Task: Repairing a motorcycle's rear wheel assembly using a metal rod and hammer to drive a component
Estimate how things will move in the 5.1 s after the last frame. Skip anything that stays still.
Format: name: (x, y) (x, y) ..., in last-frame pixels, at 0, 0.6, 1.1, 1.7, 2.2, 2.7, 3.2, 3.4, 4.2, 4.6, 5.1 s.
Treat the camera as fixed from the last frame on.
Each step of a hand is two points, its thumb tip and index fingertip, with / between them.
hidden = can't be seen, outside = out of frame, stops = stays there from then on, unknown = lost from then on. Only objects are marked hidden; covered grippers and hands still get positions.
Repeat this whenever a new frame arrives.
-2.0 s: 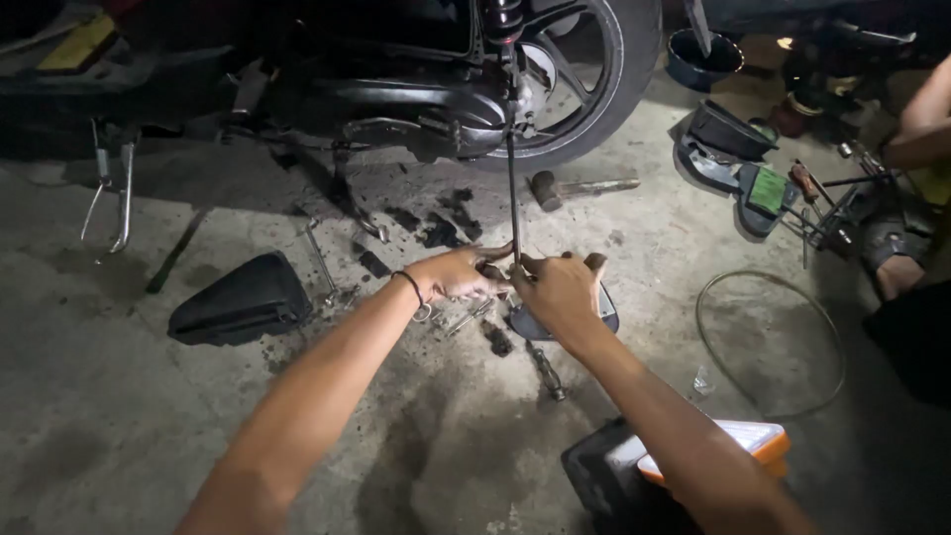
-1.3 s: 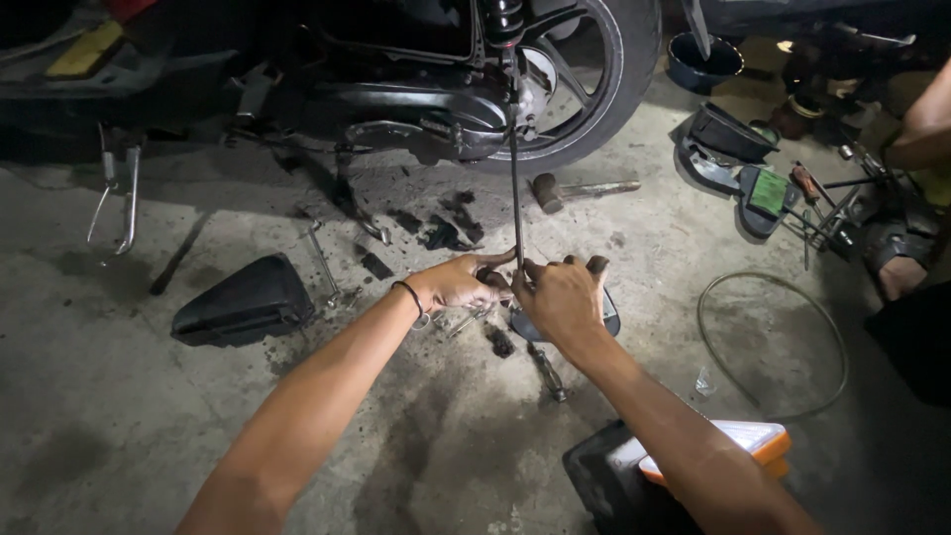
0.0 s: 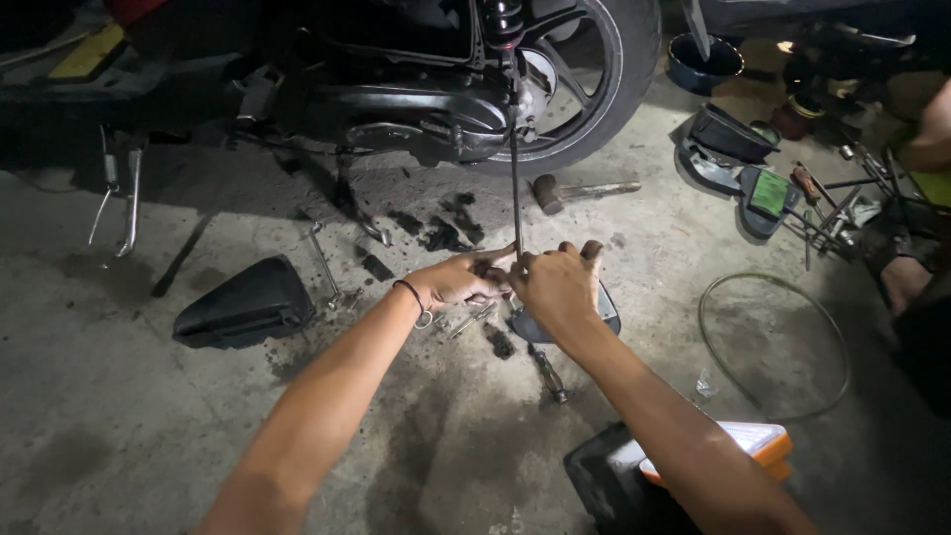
left hand: (503, 289)/(518, 249) (485, 282)/(495, 255) (502, 297)/(508, 265) (510, 295)/(520, 257) (505, 294)/(516, 256) (499, 291)/(515, 257) (500, 296)/(514, 253) (516, 295)/(528, 257) (518, 292)/(526, 253) (524, 288)/(527, 252) (507, 287)/(510, 254)
right hand: (516, 275)/(526, 275) (495, 271)/(504, 272) (498, 268)/(510, 278) (515, 271)/(525, 279) (514, 266)/(523, 273) (510, 267)/(519, 272) (507, 274)/(523, 279) (515, 270)/(532, 276) (525, 269)/(537, 267) (524, 270)/(532, 266) (514, 264)/(523, 263)

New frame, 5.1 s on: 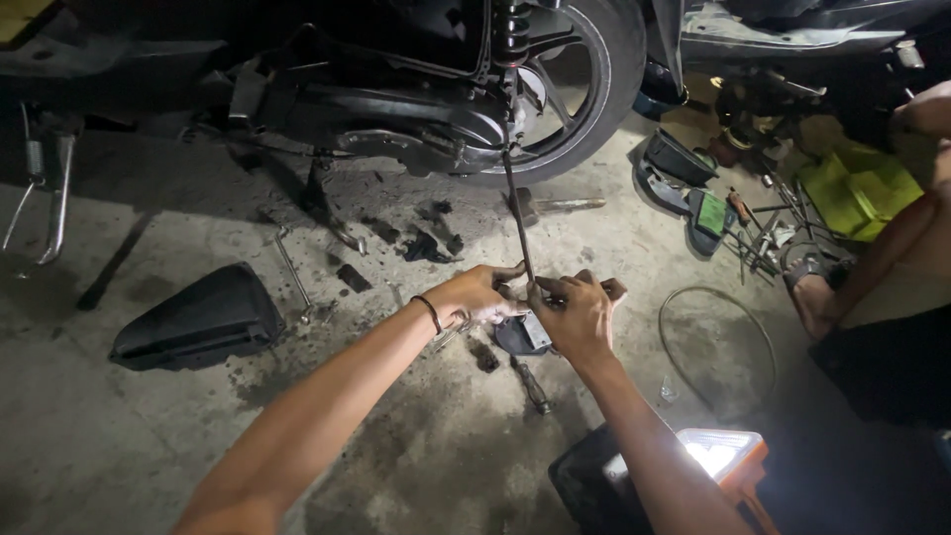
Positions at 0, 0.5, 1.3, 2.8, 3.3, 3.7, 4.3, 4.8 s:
left hand: (515, 306)/(513, 272) (527, 304)/(524, 268) (527, 306)/(523, 269) (509, 313)/(505, 294) (497, 296)/(504, 258) (508, 262)/(505, 246) (523, 265)/(499, 249) (537, 240)/(508, 237)
right hand: (529, 286)/(536, 285) (535, 284)/(541, 281) (532, 284)/(537, 281) (515, 289)/(513, 288) (514, 313)/(521, 286) (519, 310)/(521, 286) (515, 323)/(526, 299) (521, 305)/(539, 287)

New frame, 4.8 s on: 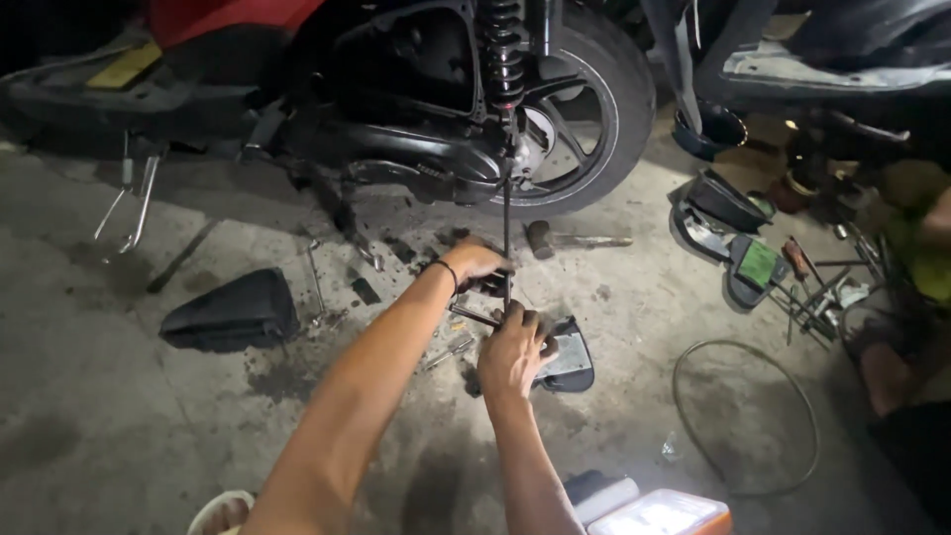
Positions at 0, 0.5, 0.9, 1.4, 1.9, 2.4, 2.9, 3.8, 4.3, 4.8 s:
long metal T-handle socket wrench: (507, 256) (499, 248) (498, 252) (497, 252) (499, 236) (493, 243) (492, 253) stops
left hand: (517, 267)/(495, 262) (522, 247)/(507, 242) (515, 242)/(507, 246) (513, 240)/(512, 239) (519, 239)/(515, 232) (506, 237)/(502, 237) (506, 249)/(499, 246) (509, 259)/(508, 248) (498, 243)/(501, 234) (497, 244)/(503, 232)
right hand: (491, 327)/(509, 311) (480, 337)/(502, 302) (479, 303)/(483, 306) (482, 345)/(490, 313) (487, 283)/(492, 284) (474, 275)/(487, 274) (476, 278)/(485, 279) (470, 289)/(485, 288) (475, 284)/(488, 284) (478, 279)/(489, 281)

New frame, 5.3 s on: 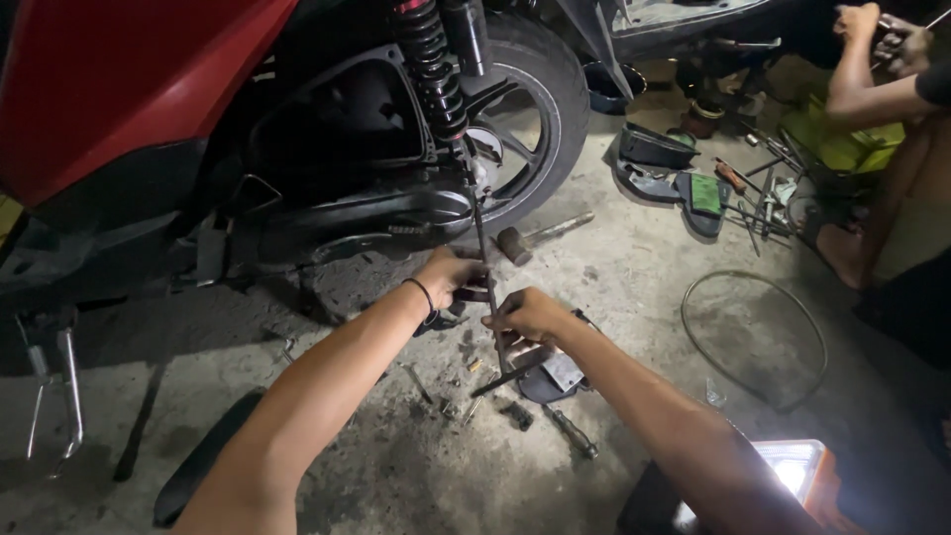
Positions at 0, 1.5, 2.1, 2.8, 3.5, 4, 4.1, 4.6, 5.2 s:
right hand: (491, 317)/(502, 315) (481, 328)/(489, 327) (482, 330)/(488, 331) (489, 309)/(497, 315) (494, 320)/(504, 318) (497, 308)/(495, 315) (496, 309)/(498, 309) (493, 326)/(492, 321) (498, 327)/(510, 321)

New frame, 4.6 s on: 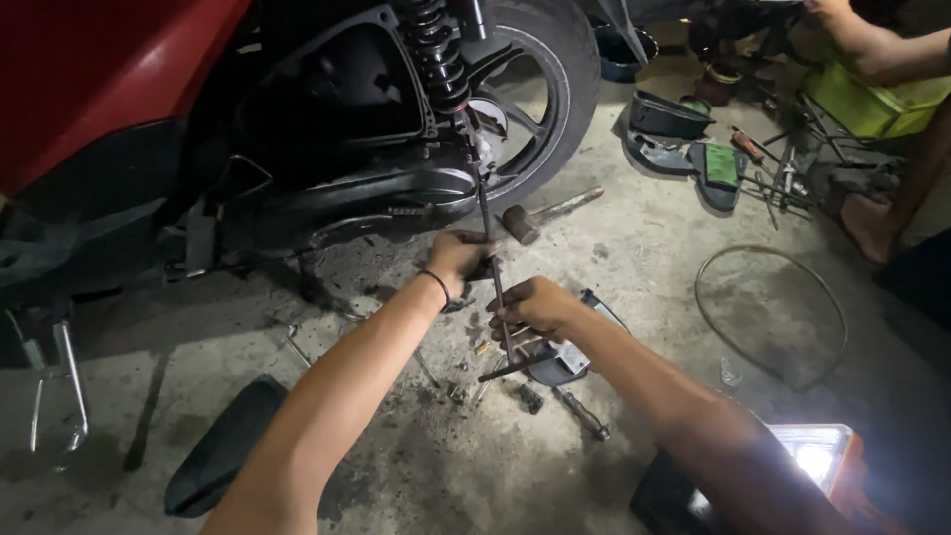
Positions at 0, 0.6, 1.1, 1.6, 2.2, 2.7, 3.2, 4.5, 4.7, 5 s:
long metal T-handle socket wrench: (495, 275) (501, 271) (502, 264) (498, 273) (504, 271) (513, 257) (505, 268) stops
left hand: (501, 242)/(493, 238) (515, 258)/(502, 254) (509, 246)/(495, 246) (511, 267)/(496, 253) (526, 269)/(514, 262) (527, 250)/(518, 243) (517, 265)/(504, 254) (518, 271)/(505, 262) (514, 272)/(503, 264) (506, 250)/(506, 262)
right hand: (498, 312)/(497, 306) (502, 313)/(515, 306) (503, 305)/(512, 298) (501, 313)/(508, 308) (513, 332)/(520, 320) (527, 304)/(532, 302) (518, 328)/(523, 325) (504, 325)/(505, 321) (506, 322)/(509, 318) (510, 317)/(514, 318)

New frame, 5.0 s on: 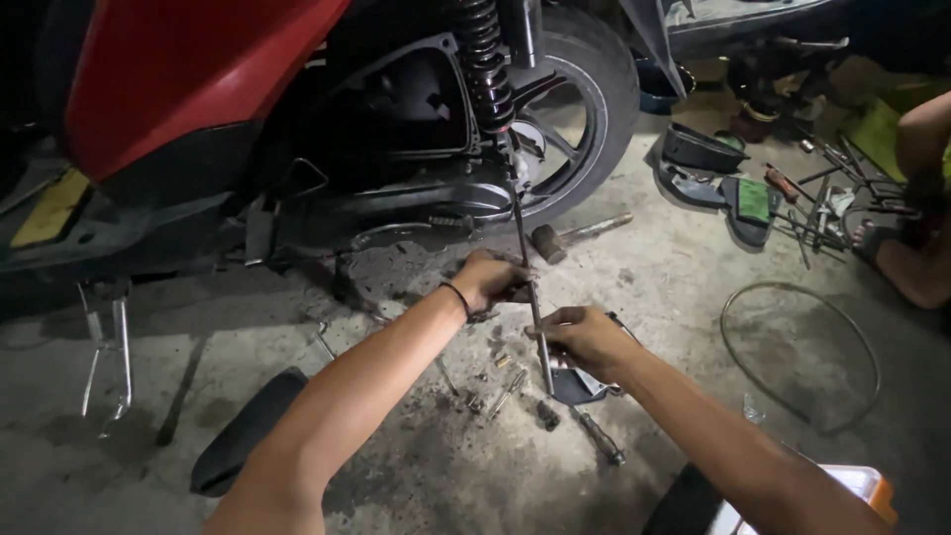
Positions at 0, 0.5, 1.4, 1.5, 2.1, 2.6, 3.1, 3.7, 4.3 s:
left hand: (535, 266)/(534, 278) (542, 286)/(536, 278) (532, 287)/(525, 274) (543, 284)/(519, 279) (538, 281)/(513, 274) (541, 270)/(534, 262) (529, 274)/(526, 266) (540, 267)/(534, 273) (522, 281)/(520, 271)
right hand: (535, 331)/(539, 332) (534, 350)/(545, 345) (517, 346)/(520, 341) (524, 342)/(523, 339) (522, 338)/(529, 335) (540, 323)/(550, 324) (529, 328)/(540, 325) (534, 316)/(545, 320) (518, 339)/(525, 330)

